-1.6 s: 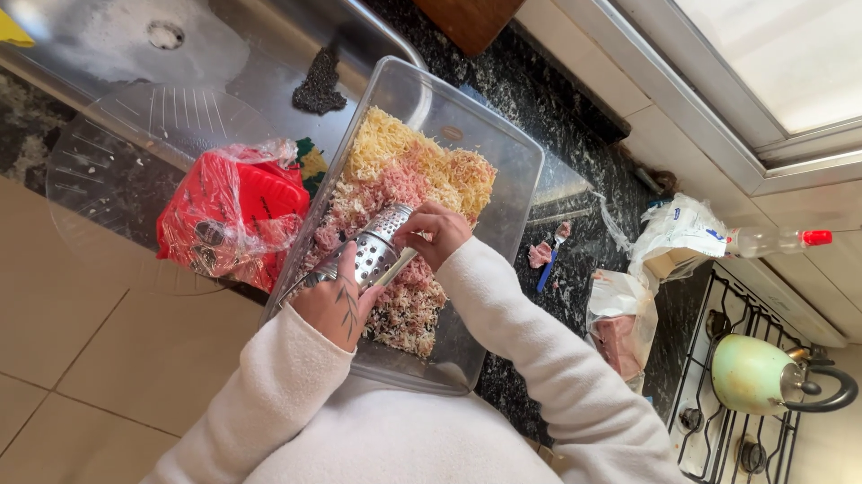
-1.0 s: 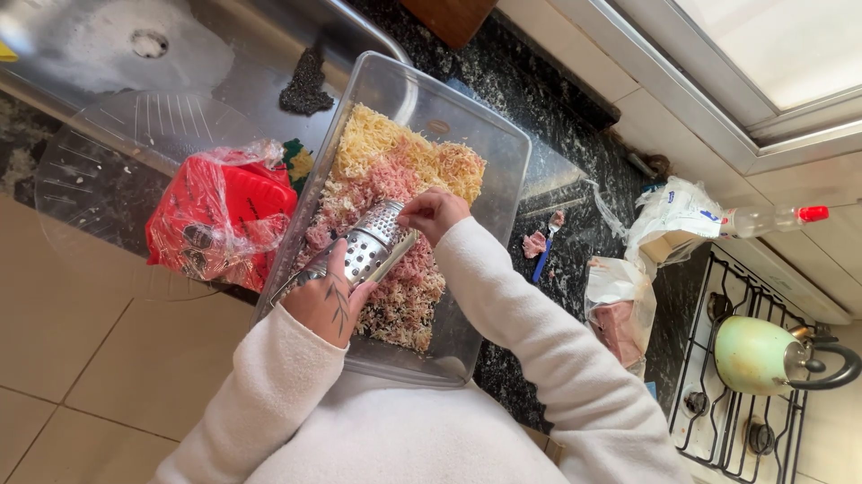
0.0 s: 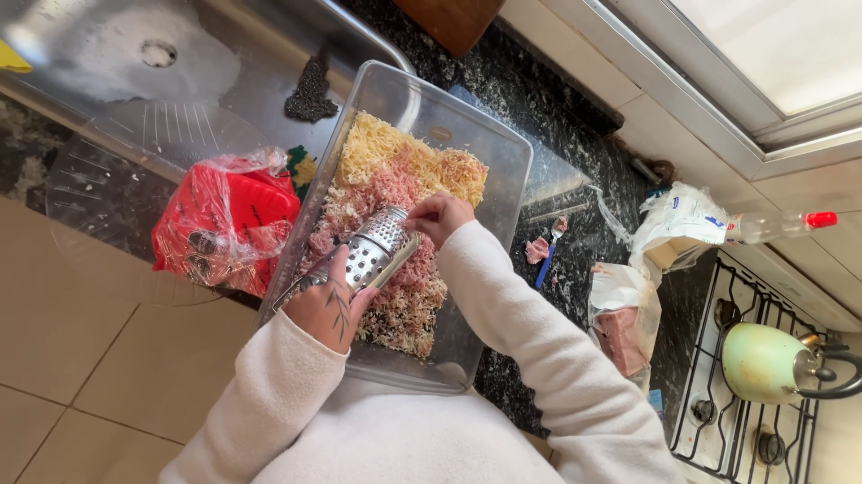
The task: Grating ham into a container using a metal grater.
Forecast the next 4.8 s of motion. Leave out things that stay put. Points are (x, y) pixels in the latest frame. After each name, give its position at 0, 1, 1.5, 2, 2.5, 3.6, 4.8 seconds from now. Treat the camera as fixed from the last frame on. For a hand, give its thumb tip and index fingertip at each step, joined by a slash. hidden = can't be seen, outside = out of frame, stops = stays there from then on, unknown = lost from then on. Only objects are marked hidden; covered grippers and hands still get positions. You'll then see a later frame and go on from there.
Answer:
right hand: (407, 226)/(412, 220) (383, 278)/(378, 234) (398, 251)/(391, 222) (402, 242)/(404, 241) (383, 261)/(369, 235) (399, 242)/(401, 213) (394, 266)/(390, 225)

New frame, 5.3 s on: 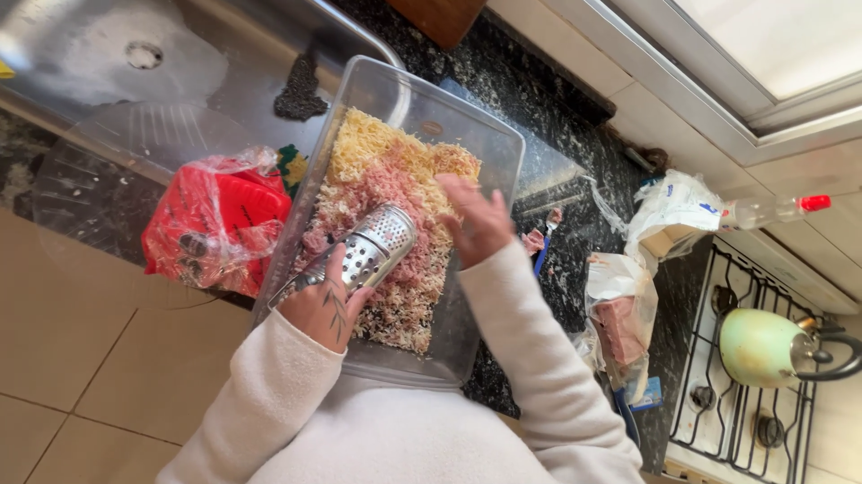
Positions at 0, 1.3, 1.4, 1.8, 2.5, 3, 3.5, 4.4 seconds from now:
metal grater: (373, 250) (356, 251) (353, 250) (358, 249) (365, 249) stops
small piece of ham: hidden (382, 232) (376, 229) (380, 235) (399, 215) (390, 232) (390, 235) hidden
left hand: (367, 294)/(335, 247) (359, 282)/(315, 242) (358, 281)/(315, 242) (358, 283)/(322, 243) (362, 287)/(327, 246) (364, 288)/(330, 248) stops
right hand: (438, 218)/(438, 179) (387, 238)/(381, 231) (381, 236)/(373, 227) (385, 244)/(374, 232) (402, 221)/(400, 213) (398, 244)/(393, 224) (391, 241)/(395, 229) (385, 281)/(383, 229)

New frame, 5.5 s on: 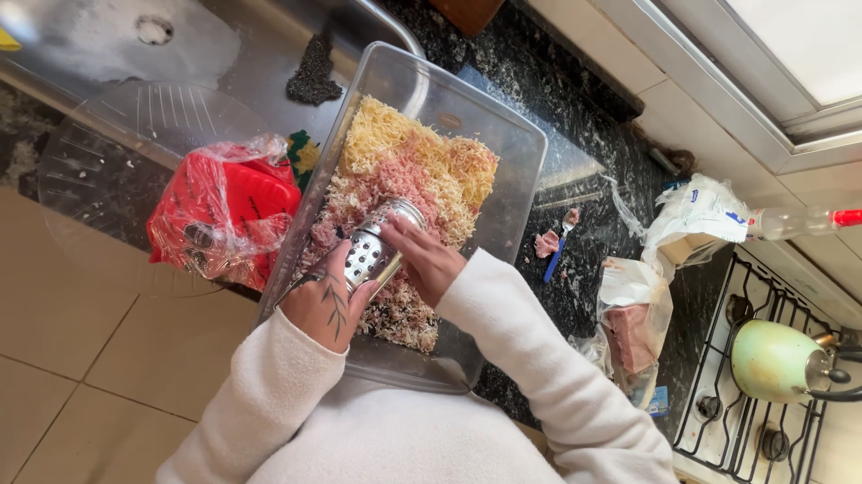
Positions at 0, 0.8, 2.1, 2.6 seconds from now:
right hand: (402, 271)/(388, 225) (426, 261)/(402, 213) (401, 234)/(400, 230) (412, 268)/(385, 230)

